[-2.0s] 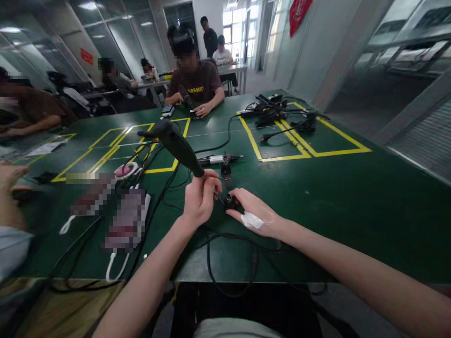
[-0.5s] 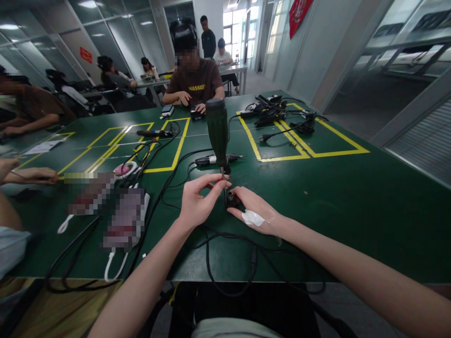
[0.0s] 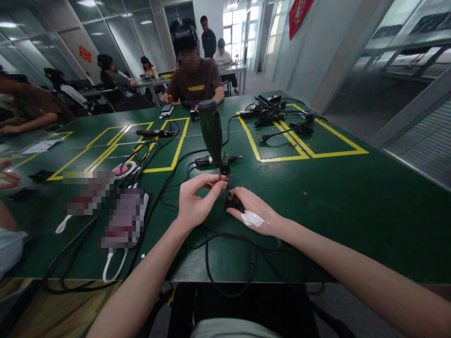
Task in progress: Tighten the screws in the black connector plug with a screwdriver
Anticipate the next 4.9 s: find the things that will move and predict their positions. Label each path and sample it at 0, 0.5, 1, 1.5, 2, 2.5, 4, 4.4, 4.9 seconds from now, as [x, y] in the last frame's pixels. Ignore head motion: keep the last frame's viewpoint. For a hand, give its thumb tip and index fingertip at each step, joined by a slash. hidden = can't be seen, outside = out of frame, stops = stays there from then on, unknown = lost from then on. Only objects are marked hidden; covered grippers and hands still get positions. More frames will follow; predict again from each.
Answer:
left hand: [223, 182]/[226, 182] [226, 183]/[229, 183] [225, 184]/[232, 178] [226, 183]/[228, 179] [227, 183]/[227, 179] [228, 183]/[227, 180] [226, 178]/[226, 171] [227, 177]/[220, 153] [227, 174]/[228, 161]

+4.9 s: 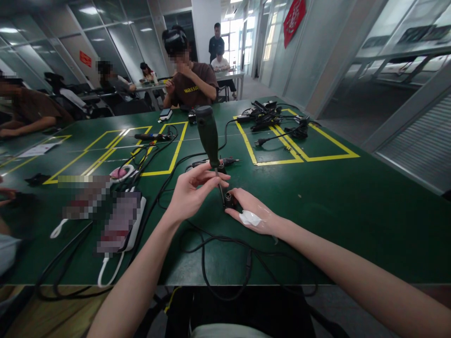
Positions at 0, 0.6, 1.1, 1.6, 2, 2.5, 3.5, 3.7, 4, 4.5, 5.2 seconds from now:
dark green-handled screwdriver: [211, 146] [215, 148] [214, 160] [220, 145] [216, 149] [213, 145] [220, 145] stops
left hand: [223, 178]/[224, 165] [226, 183]/[225, 182] [227, 183]/[227, 183] [232, 183]/[228, 178] [230, 184]/[235, 177] [231, 184]/[228, 179] [230, 184]/[229, 179] [231, 185]/[227, 179] [230, 185]/[231, 181] [231, 185]/[226, 182] [230, 185]/[235, 183]

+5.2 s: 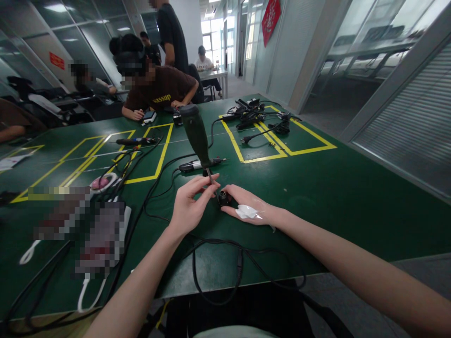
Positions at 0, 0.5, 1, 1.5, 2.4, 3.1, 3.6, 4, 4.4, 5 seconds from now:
dark green-handled screwdriver: [200, 146] [204, 146] [211, 147] stops

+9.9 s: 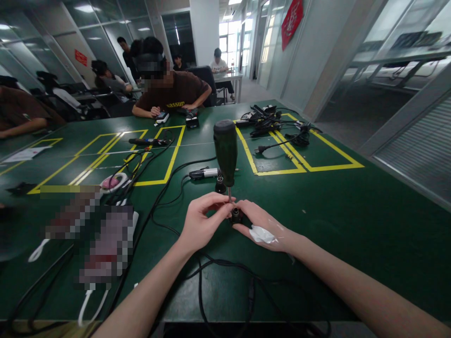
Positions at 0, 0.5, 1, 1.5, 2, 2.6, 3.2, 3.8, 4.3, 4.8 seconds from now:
dark green-handled screwdriver: [227, 163] [217, 160] [227, 163] [229, 162] [228, 157] [232, 159] [229, 156] [224, 158] stops
right hand: [234, 225]/[230, 215] [234, 225]/[231, 215] [234, 225]/[231, 216] [234, 224]/[232, 217] [232, 223]/[229, 216] [232, 224]/[229, 215] [232, 223]/[229, 215] [232, 223]/[228, 215] [230, 223]/[228, 216] [236, 203]/[234, 198]

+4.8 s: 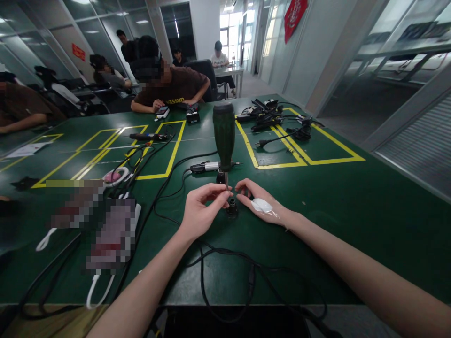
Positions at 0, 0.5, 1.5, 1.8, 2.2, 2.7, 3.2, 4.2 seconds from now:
dark green-handled screwdriver: [225, 147] [224, 147] [225, 149] [227, 150] [221, 148] [227, 153] [220, 155] [226, 146]
black connector with translucent cover: [221, 177] [230, 172] [249, 161] stops

